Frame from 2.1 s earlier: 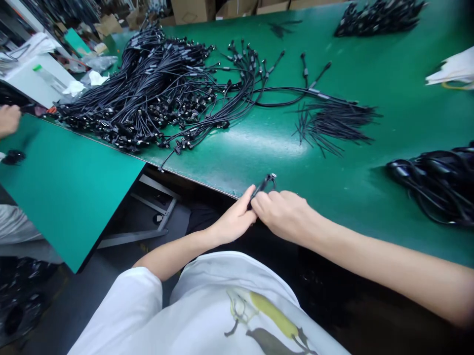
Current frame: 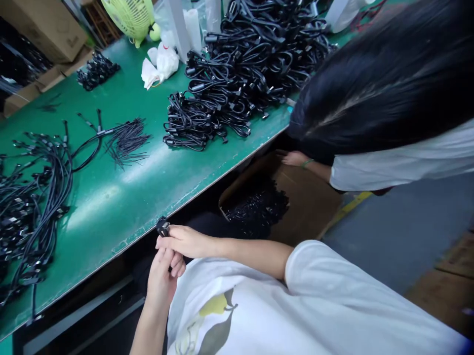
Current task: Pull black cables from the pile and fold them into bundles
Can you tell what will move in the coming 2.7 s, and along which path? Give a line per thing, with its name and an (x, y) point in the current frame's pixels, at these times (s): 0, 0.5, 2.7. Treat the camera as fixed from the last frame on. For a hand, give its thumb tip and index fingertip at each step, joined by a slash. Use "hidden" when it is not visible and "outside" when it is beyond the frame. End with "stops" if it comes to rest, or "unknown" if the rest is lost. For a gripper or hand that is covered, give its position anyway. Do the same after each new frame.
black cable: (164, 229) (163, 218) (105, 265)
left hand: (173, 245)/(173, 249) (171, 234)/(175, 234) (116, 344)/(122, 325)
right hand: (156, 243)/(158, 248) (153, 234)/(152, 236) (101, 272)/(98, 259)

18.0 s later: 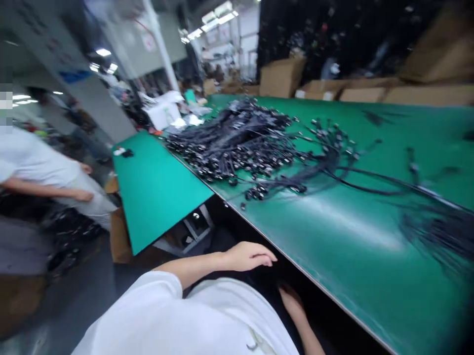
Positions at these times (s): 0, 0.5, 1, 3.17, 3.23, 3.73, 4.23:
black cable: hidden hidden hidden (343, 243) (331, 244) (336, 199) (340, 229)
left hand: (271, 257)/(276, 256) (264, 198)/(262, 192) (267, 184)/(268, 180) (286, 182)/(297, 188) (306, 199)/(316, 204) (285, 183)/(298, 188) (345, 232)/(340, 244)

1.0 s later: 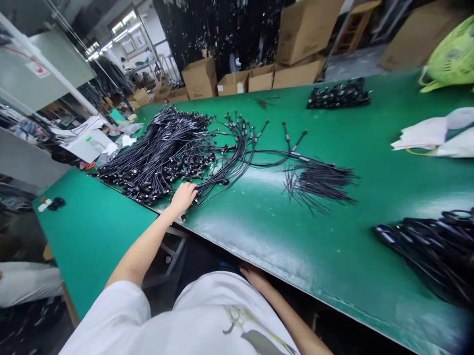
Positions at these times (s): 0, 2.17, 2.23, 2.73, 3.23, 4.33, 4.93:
black cable: hidden (239, 231) (234, 235) (227, 197) (230, 223) (243, 245) (247, 244)
left hand: (196, 192)/(197, 188) (194, 194)/(207, 193) (209, 205)/(221, 203) (193, 195)/(200, 198) (227, 229)/(235, 235) (244, 244)/(248, 259) (250, 244)/(254, 255)
right hand: (242, 268)/(237, 268) (269, 240)/(258, 239) (255, 239)/(251, 240) (294, 216)/(291, 213) (239, 242)/(240, 246) (254, 206)/(247, 216) (260, 204)/(251, 220)

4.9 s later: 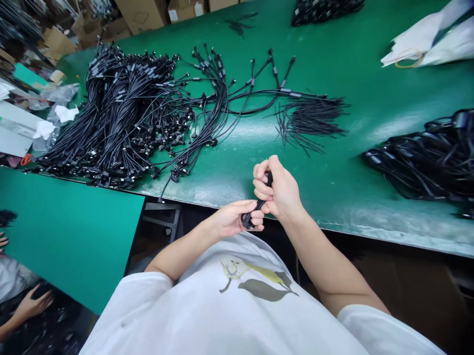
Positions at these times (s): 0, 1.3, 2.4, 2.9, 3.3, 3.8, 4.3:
black cable: (258, 202) (249, 177) (250, 169) (236, 191) (253, 185) (254, 178) (322, 169)
left hand: (260, 202)/(265, 211) (247, 182)/(253, 176) (247, 167)/(254, 167) (231, 165)/(235, 180) unknown
right hand: (272, 154)/(258, 176) (250, 191)/(249, 194) (254, 173)/(250, 178) (245, 193)/(249, 197) (256, 191)/(256, 196) (279, 191)/(275, 202) (340, 172)/(334, 165)

